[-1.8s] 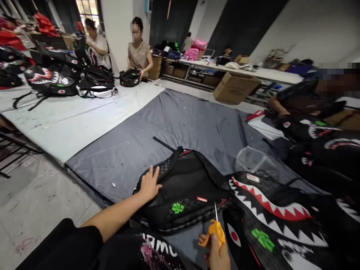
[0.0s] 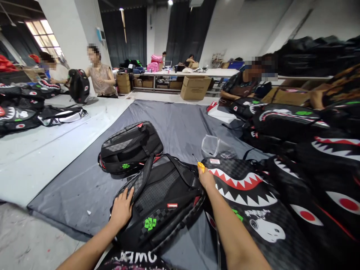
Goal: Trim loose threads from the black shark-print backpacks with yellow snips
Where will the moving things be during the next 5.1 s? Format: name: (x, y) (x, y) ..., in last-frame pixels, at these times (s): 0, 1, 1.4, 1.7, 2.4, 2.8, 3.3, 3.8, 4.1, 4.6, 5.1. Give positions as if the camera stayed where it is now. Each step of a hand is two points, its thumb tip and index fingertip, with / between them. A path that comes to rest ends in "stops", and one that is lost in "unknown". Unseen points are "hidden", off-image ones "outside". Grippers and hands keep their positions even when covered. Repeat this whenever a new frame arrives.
yellow tool with thin metal tip: (201, 167) (182, 158) (183, 156) (182, 156) (166, 151) (157, 148) (164, 152) (166, 194) (152, 205) (170, 206) (193, 251)
black shark-print backpack: (160, 202) (157, 201) (157, 201) (157, 201) (156, 203) (151, 202) (151, 200) (155, 196) (156, 199) (148, 200) (154, 192)
left hand: (130, 201)/(133, 188) (129, 204)/(134, 188) (129, 204)/(134, 188) (130, 203)/(134, 188) (131, 203)/(134, 187) (131, 204)/(134, 188) (130, 194)/(131, 188) (124, 189)/(129, 199) (125, 195)/(131, 205) (138, 224)/(143, 206) (154, 232)/(162, 213)
right hand: (199, 166)/(201, 169) (181, 160)/(185, 161) (183, 160)/(187, 160) (181, 160)/(185, 160) (166, 154)/(169, 154) (157, 152)/(160, 151) (163, 154)/(167, 155) (158, 207)/(161, 208) (150, 200)/(155, 202) (170, 198)/(179, 204) (187, 251)/(195, 264)

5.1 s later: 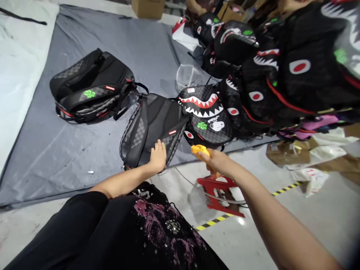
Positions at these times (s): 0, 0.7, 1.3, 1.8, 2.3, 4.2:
yellow tool with thin metal tip: (200, 151) (202, 142) (178, 182) (173, 170) (178, 169) (181, 183)
black shark-print backpack: (154, 132) (155, 131) (156, 133) (157, 134) (157, 131) (165, 128)
left hand: (164, 157)/(165, 143) (165, 151)/(166, 140) (131, 141)/(138, 145) (135, 141)/(148, 146) (137, 138)/(153, 143) (174, 169)/(174, 165)
right hand: (198, 153)/(200, 157) (196, 148)/(199, 151) (177, 186)/(180, 189) (171, 174)/(175, 177) (176, 171)/(178, 173) (179, 187)/(181, 186)

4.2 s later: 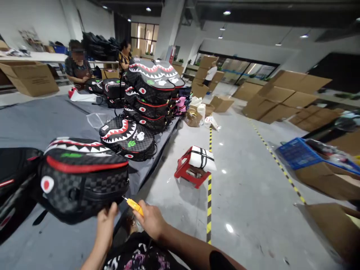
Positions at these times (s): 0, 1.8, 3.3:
yellow tool with thin metal tip: (134, 206) (123, 208) (110, 196)
black shark-print backpack: (83, 178) (84, 189) (84, 184)
left hand: (115, 203)/(117, 198) (75, 182)/(76, 188) (61, 174)/(62, 185)
right hand: (134, 212)/(139, 208) (120, 205)/(123, 205) (107, 198)/(114, 204)

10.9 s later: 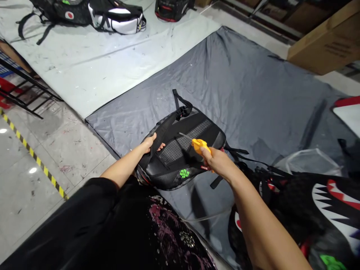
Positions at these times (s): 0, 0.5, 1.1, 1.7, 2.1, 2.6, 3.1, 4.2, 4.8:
yellow tool with thin metal tip: (200, 147) (218, 168) (253, 204) (225, 217) (182, 214) (168, 194) (180, 192) (175, 234) (162, 215)
black shark-print backpack: (181, 148) (179, 148) (183, 154) (184, 159) (180, 156) (182, 157) (184, 157) (185, 155) (183, 160)
left hand: (155, 133)/(165, 143) (172, 153)/(175, 142) (179, 168)/(179, 164) (187, 187)/(186, 172) (149, 148)/(151, 152) (156, 147)/(163, 158) (155, 148)/(160, 157) (159, 146)/(170, 156) (163, 164)/(162, 154)
right hand: (196, 151)/(199, 160) (222, 166)/(224, 178) (245, 207)/(251, 225) (226, 220)/(223, 228) (179, 219)/(180, 224) (166, 199)/(169, 202) (175, 194)/(178, 199) (173, 236)/(170, 236) (159, 217)/(160, 221)

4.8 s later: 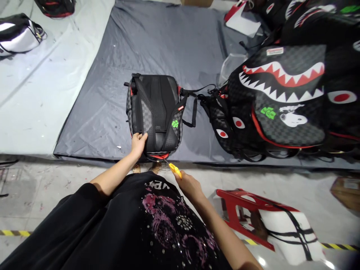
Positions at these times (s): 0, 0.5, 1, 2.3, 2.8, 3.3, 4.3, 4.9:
yellow tool with thin metal tip: (175, 170) (176, 169) (189, 161) hidden hidden (199, 127) (180, 143) (180, 145)
black shark-print backpack: (155, 116) (159, 114) (179, 91) (176, 127) (179, 126) (175, 122) (182, 115) (182, 117)
left hand: (147, 134)/(142, 130) (165, 145)/(169, 133) (172, 118)/(172, 113) (205, 135)/(198, 138) (190, 112)/(183, 112) (184, 102)/(177, 105) (191, 95)/(180, 102) (189, 95)/(180, 101)
right hand: (174, 173)/(177, 176) (175, 170)/(175, 175) (189, 167)/(188, 169) unknown

